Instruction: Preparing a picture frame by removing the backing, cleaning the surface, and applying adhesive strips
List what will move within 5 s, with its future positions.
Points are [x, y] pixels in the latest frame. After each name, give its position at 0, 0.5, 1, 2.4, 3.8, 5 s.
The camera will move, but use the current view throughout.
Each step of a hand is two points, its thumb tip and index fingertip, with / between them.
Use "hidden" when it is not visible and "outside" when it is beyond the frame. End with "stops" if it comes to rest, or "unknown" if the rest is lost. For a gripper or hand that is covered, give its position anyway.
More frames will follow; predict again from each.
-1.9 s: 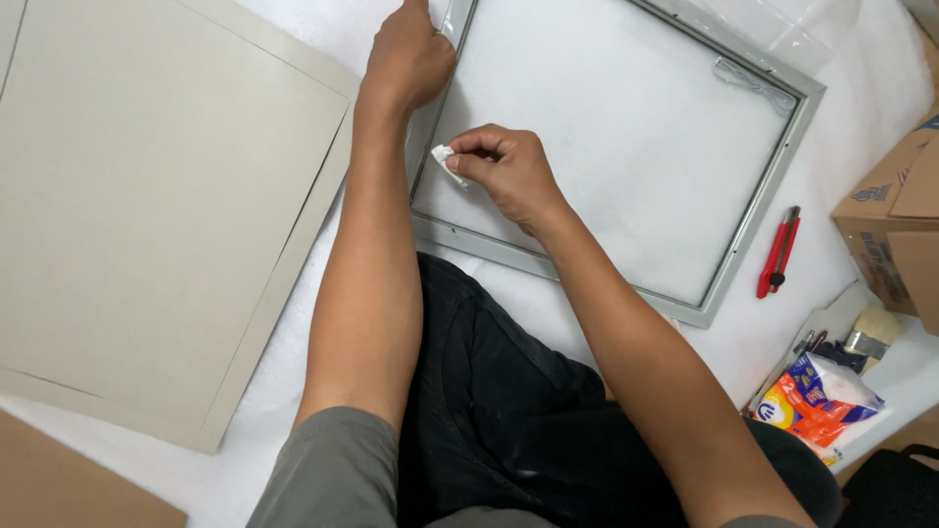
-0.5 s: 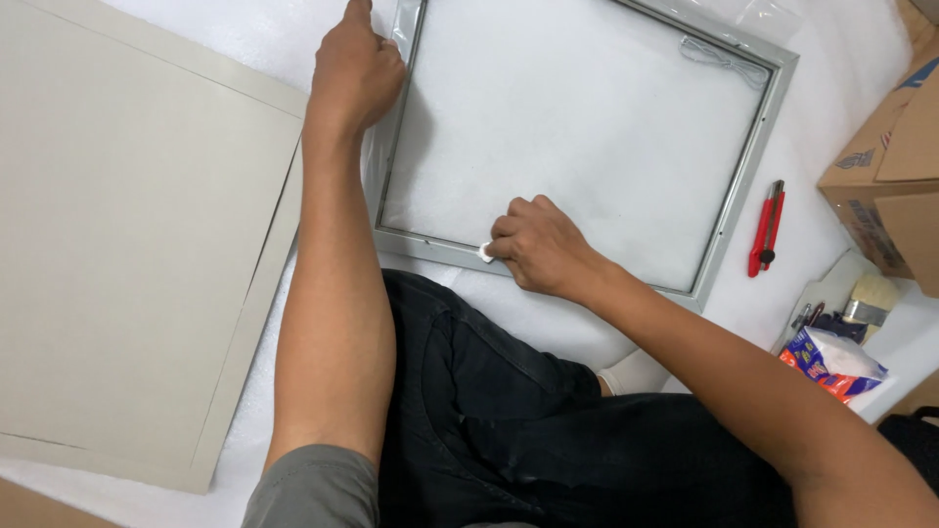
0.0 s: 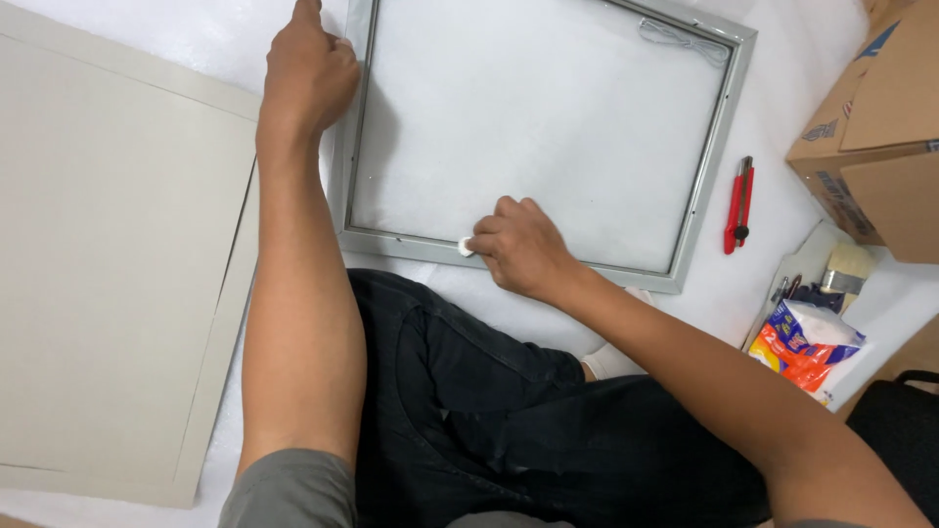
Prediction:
small crumpled white tissue: [465, 246] [574, 252] [629, 265] hidden [699, 189] [669, 213]
left hand: [335, 55]/[319, 9] [501, 99]/[483, 56] [552, 171]/[548, 138] [625, 260]/[622, 265] [672, 179]/[669, 187] [683, 157]/[680, 99]
right hand: [490, 245]/[478, 249] [587, 257]/[578, 255] [645, 266]/[634, 263] [847, 188]/[842, 182] [885, 188]/[868, 191] [911, 166]/[889, 169]

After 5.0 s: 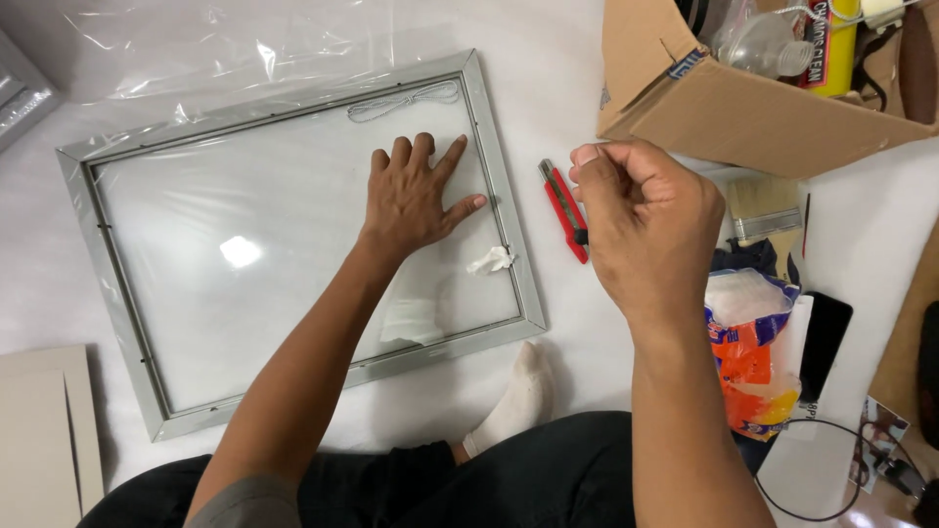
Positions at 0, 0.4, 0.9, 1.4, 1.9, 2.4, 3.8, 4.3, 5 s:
small crumpled white tissue: [491, 261] [491, 261] [491, 261] [499, 263] [491, 264] [491, 264] [507, 266] [506, 202] [466, 129]
left hand: [485, 196]/[458, 139] [478, 201]/[466, 194] [477, 194]/[465, 223] [489, 266]/[492, 251] [464, 237]/[417, 196] [449, 227]/[430, 202] [150, 287]/[88, 283] [159, 283]/[136, 299] [169, 283]/[134, 298]
right hand: [587, 154]/[577, 164] [583, 159]/[578, 170] [581, 158]/[579, 176] [582, 160]/[580, 174] [583, 159]/[579, 174] [585, 164]/[575, 180] [521, 284]/[514, 264] [508, 216]/[517, 223] [465, 144]/[464, 129]

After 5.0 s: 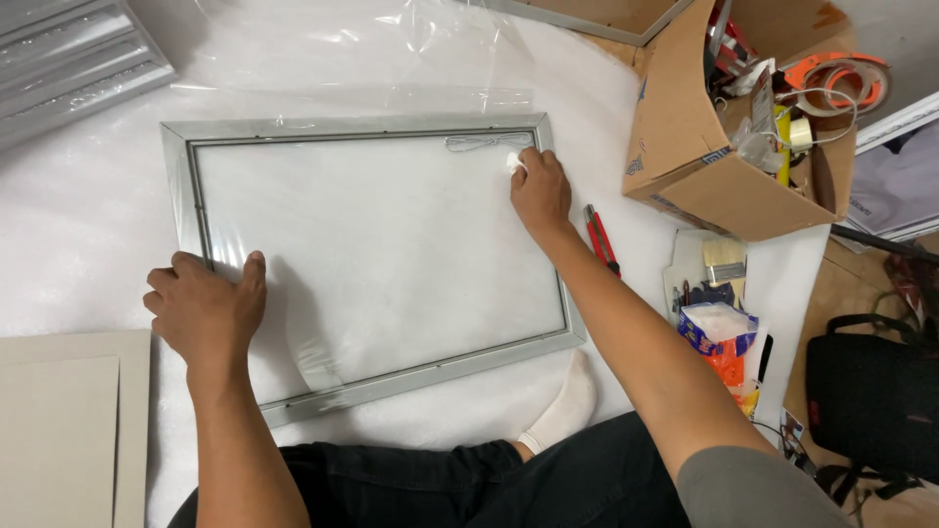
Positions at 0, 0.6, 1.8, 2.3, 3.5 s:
small crumpled white tissue: [515, 163] [520, 132] [390, 137] [328, 128] [231, 144]
left hand: [254, 259]/[200, 274] [251, 255]/[207, 269] [241, 264]/[183, 255] [190, 245]/[160, 252] [147, 243]/[153, 251]
right hand: [522, 172]/[523, 162] [527, 140]/[523, 139] [395, 150]/[390, 144] [325, 140]/[322, 141] [228, 151]/[215, 142]

